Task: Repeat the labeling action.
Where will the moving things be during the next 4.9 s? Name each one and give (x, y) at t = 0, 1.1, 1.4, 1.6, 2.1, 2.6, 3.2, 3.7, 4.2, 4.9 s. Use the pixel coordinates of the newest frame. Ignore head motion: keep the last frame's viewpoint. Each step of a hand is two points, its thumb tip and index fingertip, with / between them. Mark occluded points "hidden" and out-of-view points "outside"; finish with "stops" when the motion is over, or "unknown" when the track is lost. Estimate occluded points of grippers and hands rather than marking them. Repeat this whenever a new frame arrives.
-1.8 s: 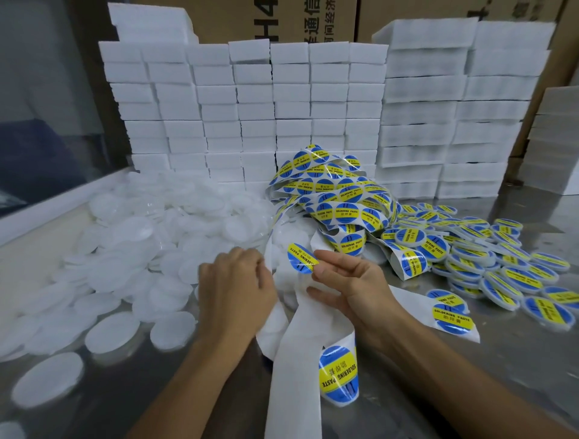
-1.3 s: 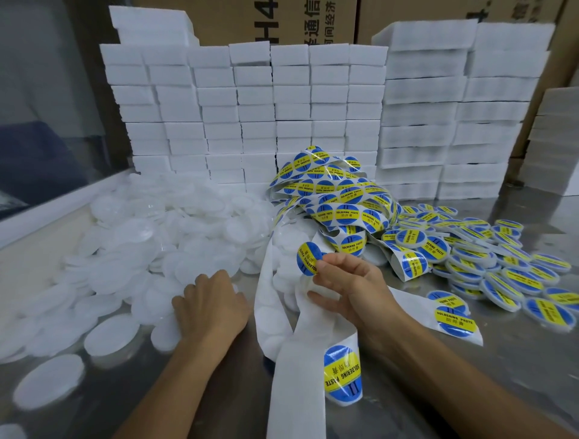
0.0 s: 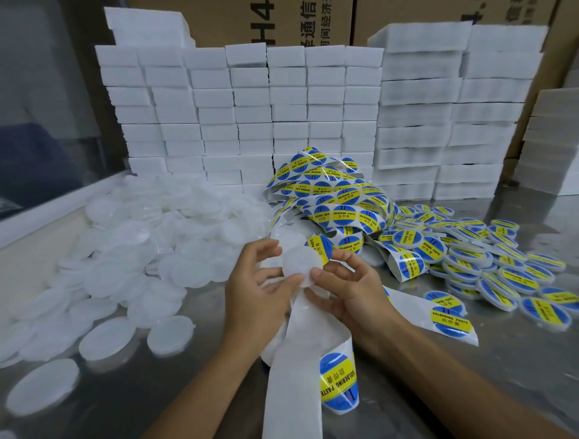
round blue and yellow label: (319, 249) (303, 263) (301, 265) (300, 266) (300, 266) (308, 268) (305, 264) (309, 270) (319, 275) (308, 277)
white round lid: (301, 265) (299, 266) (299, 267) (299, 267) (299, 267) (306, 267) (305, 264) (309, 270) (319, 275) (308, 277)
left hand: (303, 274)/(284, 244) (287, 268)/(280, 260) (289, 269)/(281, 261) (287, 268)/(280, 262) (289, 269)/(280, 261) (297, 278)/(292, 258) (289, 270)/(299, 252) (294, 274)/(303, 259) (303, 278)/(312, 266) (287, 273)/(295, 263)
right hand: (311, 277)/(321, 256) (307, 269)/(312, 261) (304, 272)/(311, 263) (305, 272)/(310, 263) (304, 272)/(310, 264) (307, 267)/(315, 266) (296, 275)/(309, 251) (324, 257)/(314, 256) (327, 253)/(324, 267) (304, 271)/(314, 262)

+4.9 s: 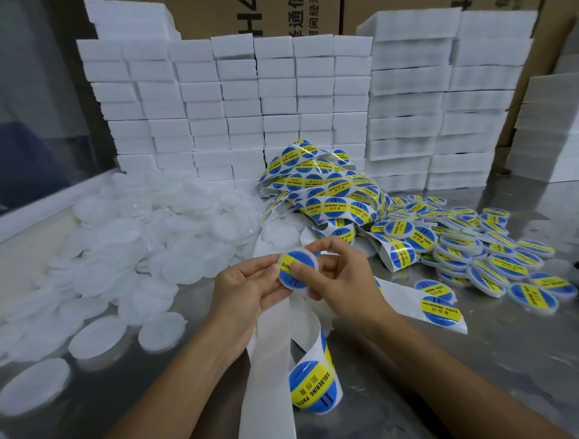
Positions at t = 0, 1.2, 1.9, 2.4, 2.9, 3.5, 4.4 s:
long white backing strip with blue and yellow labels: (273, 326) (269, 311) (264, 302) (291, 255) (295, 275) (302, 281) (303, 306)
round blue and yellow label: (297, 269) hidden (429, 230) stops
white round lid: (297, 269) hidden (429, 231) stops
round blue and yellow label: hidden hidden hidden hidden (300, 254) (289, 246) (295, 263)
left hand: (277, 266)/(285, 256) (278, 270)/(280, 274) (238, 274)/(244, 260) (276, 249)/(268, 248) (290, 268)/(300, 259) (285, 276)/(291, 267) (289, 283)/(299, 286)
right hand: (293, 264)/(304, 254) (355, 236)/(363, 227) (377, 228)/(374, 225) (322, 264)/(314, 263) (341, 239)/(333, 234) (341, 236)/(337, 225) (303, 266)/(305, 267)

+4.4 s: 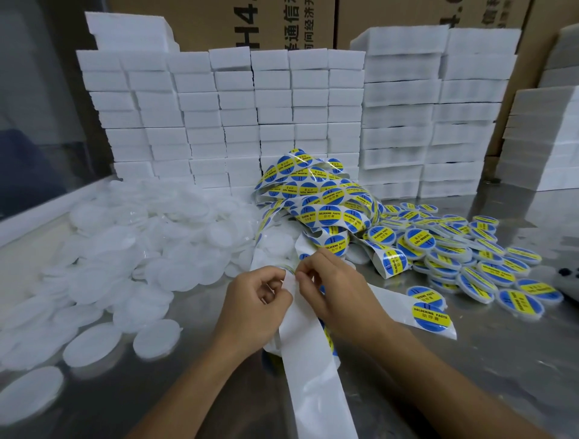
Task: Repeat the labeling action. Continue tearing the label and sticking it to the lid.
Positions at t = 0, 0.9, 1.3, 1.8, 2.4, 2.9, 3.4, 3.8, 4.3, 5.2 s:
long white backing strip with blue and yellow labels: (297, 312) (292, 309) (294, 317) (279, 319) (272, 327) stops
round blue and yellow label: (289, 270) (333, 245) (292, 266) (286, 266) (292, 260) (298, 240) (296, 242) (292, 243) (296, 236) (301, 247)
white round lid: hidden hidden hidden hidden hidden hidden (185, 284) (194, 270) (267, 249) (267, 258)
left hand: (284, 290)/(293, 293) (280, 292)/(285, 288) (279, 281)/(291, 284) (272, 268)/(288, 271) (256, 292)/(277, 290) (175, 275)/(110, 253) (195, 275)/(181, 282) (210, 259)/(206, 259) (252, 255)/(250, 249) (253, 267)/(250, 260)
right hand: (297, 273)/(300, 274) (331, 246)/(326, 246) (304, 262)/(300, 256) (300, 269)/(299, 267) (298, 262)/(301, 262) (302, 262)/(301, 244) (301, 263)/(298, 245) (293, 270)/(296, 249) (286, 280)/(298, 242) (311, 252)/(304, 249)

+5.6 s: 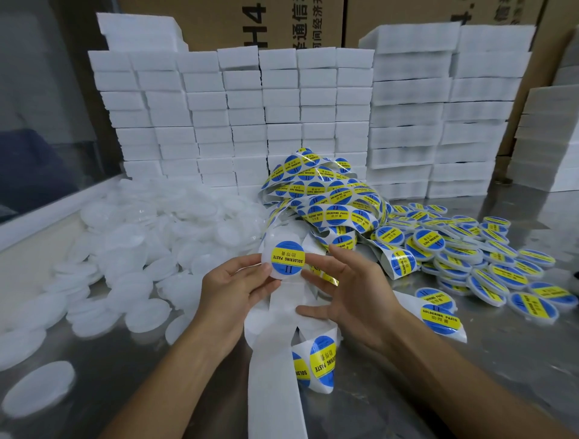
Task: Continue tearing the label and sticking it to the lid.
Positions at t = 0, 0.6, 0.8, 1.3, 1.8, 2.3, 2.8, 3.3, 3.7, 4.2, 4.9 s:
round blue and yellow label: (288, 258) (285, 261) (285, 261) (289, 261) (283, 256) (292, 258) (303, 269) (306, 273) (308, 288) (302, 287) (304, 271)
white round lid: (282, 258) (284, 261) (284, 261) (287, 260) (283, 255) (291, 258) (302, 269) (305, 273) (308, 288) (302, 287) (304, 271)
left hand: (269, 264)/(267, 258) (272, 267)/(270, 260) (274, 267)/(269, 260) (281, 274)/(275, 263) (274, 266)/(270, 259) (283, 268)/(279, 253) (299, 278)/(294, 254) (297, 279)/(297, 257) (296, 289)/(305, 269) (288, 280)/(298, 270) (285, 278)/(288, 273)
right hand: (324, 250)/(300, 256) (324, 250)/(302, 256) (322, 251)/(302, 256) (312, 257)/(293, 259) (303, 263)/(296, 249) (294, 278)/(300, 251) (306, 262)/(310, 264) (311, 262)/(311, 276) (309, 262)/(307, 277) (308, 267)/(308, 274) (297, 277)/(303, 247)

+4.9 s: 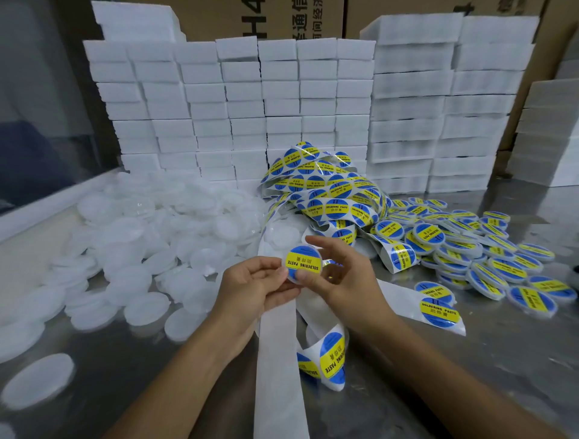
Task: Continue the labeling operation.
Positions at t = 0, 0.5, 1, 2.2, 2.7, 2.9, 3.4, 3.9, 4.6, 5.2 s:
long white backing strip with blue and yellow labels: (278, 326) (272, 327) (278, 281) (293, 290) (303, 289) (290, 292) (299, 308) (297, 307) (280, 307) (281, 315)
round blue and yellow label: (304, 263) (313, 256) hidden (419, 244) stops
white round lid: (304, 263) (313, 256) hidden (419, 244) stops
round blue and yellow label: hidden hidden hidden (306, 278) (315, 266) (285, 246) (292, 263) (322, 246) (288, 262) (301, 263)
left hand: (285, 271)/(288, 266) (291, 267)/(289, 274) (265, 280)/(254, 254) (278, 250)/(278, 255) (319, 296)/(314, 289) (288, 263)/(288, 268) (294, 267)/(285, 289) (296, 273)/(281, 293) (258, 243)/(279, 264) (281, 267)/(290, 261)
right hand: (297, 270)/(303, 240) (302, 270)/(311, 248) (412, 239)/(417, 241) (344, 255)/(334, 251) (347, 240)/(348, 237) (339, 240)/(341, 240) (303, 266)/(304, 265) (336, 253)/(335, 265) (304, 268)/(300, 265) (311, 260)/(312, 259)

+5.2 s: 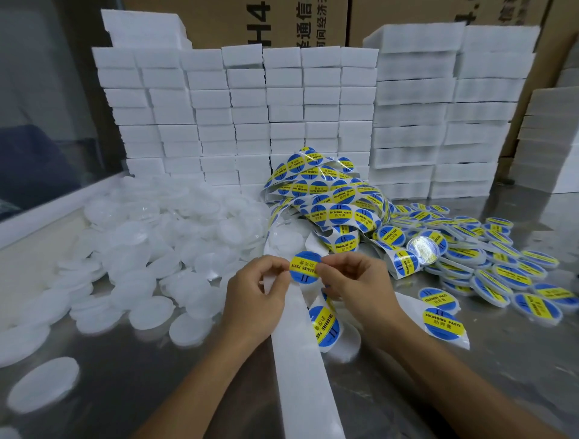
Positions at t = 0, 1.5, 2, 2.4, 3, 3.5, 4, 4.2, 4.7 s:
round blue and yellow label: (306, 268) (308, 234) (307, 236) (307, 234) (314, 244) (321, 251) (300, 263) stops
white round lid: hidden (242, 295) (243, 292) (292, 277) (305, 267) (286, 267) (295, 266) stops
left hand: (286, 272)/(295, 266) (230, 290)/(239, 269) (221, 286)/(234, 264) (282, 267)/(287, 264) (296, 276)/(307, 275) (278, 273)/(276, 264) (286, 271)/(284, 262) stops
right hand: (316, 266)/(317, 265) (328, 252)/(312, 240) (326, 255)/(310, 243) (295, 287)/(308, 244) (305, 272)/(318, 250) (328, 257)/(325, 256) (310, 266)/(309, 267) stops

